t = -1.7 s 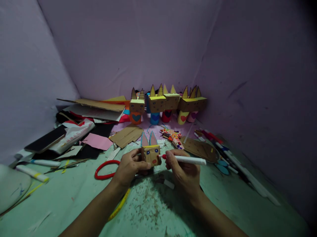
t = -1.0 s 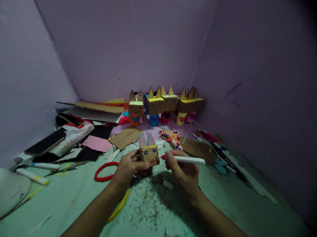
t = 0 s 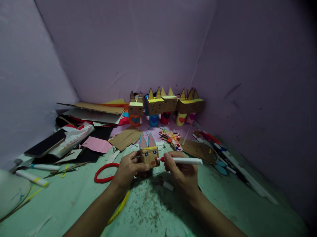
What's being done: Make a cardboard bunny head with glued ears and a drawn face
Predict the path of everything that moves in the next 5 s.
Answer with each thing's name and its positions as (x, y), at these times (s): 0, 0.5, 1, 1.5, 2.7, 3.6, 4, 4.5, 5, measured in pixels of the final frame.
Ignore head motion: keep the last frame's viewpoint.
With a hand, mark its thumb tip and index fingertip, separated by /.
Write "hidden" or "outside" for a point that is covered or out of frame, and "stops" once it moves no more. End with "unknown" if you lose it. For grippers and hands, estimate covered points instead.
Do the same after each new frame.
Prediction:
white marker with red tip: (181, 161) (181, 161) (181, 161) (181, 162) (182, 161) (174, 163) stops
right hand: (165, 155)/(164, 161) (166, 154)/(164, 160) (165, 155)/(163, 161) (165, 156)/(164, 161) (167, 154)/(165, 160) (159, 158)/(157, 162) stops

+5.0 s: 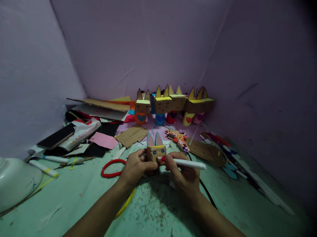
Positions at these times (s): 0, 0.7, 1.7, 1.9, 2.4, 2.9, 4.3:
white marker with red tip: (182, 163) (182, 162) (182, 162) (189, 159) (196, 158) (182, 162) (182, 162)
right hand: (166, 157)/(164, 160) (165, 157)/(162, 160) (166, 156)/(164, 160) (172, 152)/(170, 157) (179, 150)/(176, 155) (166, 157)/(164, 160) (167, 156)/(165, 161)

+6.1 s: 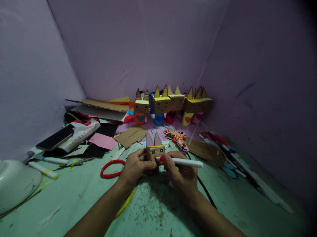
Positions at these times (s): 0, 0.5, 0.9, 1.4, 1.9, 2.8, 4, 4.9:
white marker with red tip: (180, 162) (182, 162) (202, 153) (197, 155) (188, 160) (184, 164) stops
right hand: (165, 157)/(163, 160) (165, 156)/(163, 160) (187, 142)/(183, 150) (181, 146)/(178, 155) (172, 154)/(169, 161) (170, 159)/(167, 163) (169, 159)/(167, 164) (170, 157)/(168, 162)

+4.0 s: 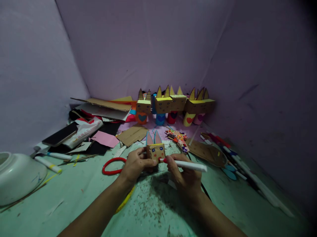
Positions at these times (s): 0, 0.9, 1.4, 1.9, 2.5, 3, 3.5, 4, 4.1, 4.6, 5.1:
cardboard bunny head: (156, 153) (156, 153) (153, 150) (150, 149) (146, 144) (146, 145) (151, 143) (156, 148) stops
white marker with red tip: (184, 165) (184, 164) (205, 151) (190, 182) (190, 183) (176, 162) (175, 150) (194, 144) (193, 146) (187, 148) (186, 149)
white marker cap: (172, 184) (172, 184) (172, 184) (172, 184) (173, 180) (158, 172) stops
left hand: (157, 162)/(155, 150) (157, 161)/(155, 151) (153, 158)/(153, 150) (155, 156)/(149, 146) (151, 155)/(139, 139) (142, 138)/(135, 141) (149, 142)/(150, 139) (157, 150)/(151, 143) stops
right hand: (169, 158)/(167, 163) (170, 156)/(168, 161) (192, 141)/(187, 140) (178, 183)/(175, 166) (178, 180)/(174, 171) (165, 160)/(161, 150) (162, 148)/(162, 140) (181, 139)/(177, 144) (177, 140)/(175, 147) (172, 145)/(171, 150) (172, 146)/(170, 150)

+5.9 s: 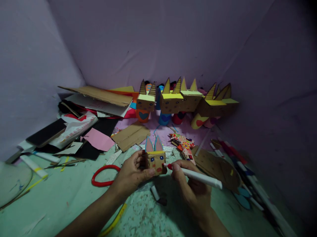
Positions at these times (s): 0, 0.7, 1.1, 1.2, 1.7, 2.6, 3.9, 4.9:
white marker with red tip: (193, 175) (192, 175) (193, 174) (194, 174) (194, 173) (197, 176) (187, 180) (186, 179)
left hand: (159, 169)/(152, 153) (158, 169)/(152, 153) (158, 169)/(152, 153) (158, 168)/(152, 153) (158, 169)/(151, 152) (157, 169)/(151, 153) (159, 176)/(149, 152) (158, 177)/(149, 152)
right hand: (175, 166)/(172, 171) (174, 167)/(170, 173) (175, 166)/(172, 173) (176, 165)/(172, 172) (176, 164)/(173, 170) (176, 166)/(173, 171) (170, 171)/(166, 174) (168, 170)/(164, 172)

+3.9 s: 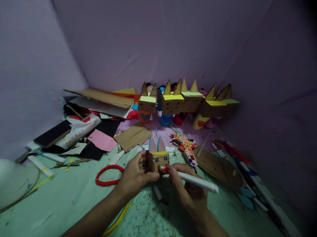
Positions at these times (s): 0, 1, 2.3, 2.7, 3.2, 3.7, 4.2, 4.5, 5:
white marker with red tip: (189, 179) (188, 178) (188, 178) (189, 176) (195, 177) (188, 177) (224, 169) (200, 189) (182, 204)
white marker cap: (158, 192) (158, 192) (158, 192) (158, 192) (158, 192) (158, 192) (158, 192) (158, 192) (158, 199)
left hand: (161, 176)/(151, 152) (160, 177)/(151, 152) (160, 176)/(150, 152) (160, 176)/(150, 152) (160, 174)/(151, 152) (160, 175)/(152, 152) (160, 170)/(153, 149) (159, 167)/(151, 149) (161, 175)/(153, 153)
right hand: (172, 170)/(168, 173) (170, 169)/(167, 172) (171, 170)/(167, 173) (172, 168)/(168, 172) (177, 166)/(172, 172) (172, 169)/(168, 173) (202, 153)/(198, 146) (178, 180)/(181, 171) (170, 189)/(174, 183)

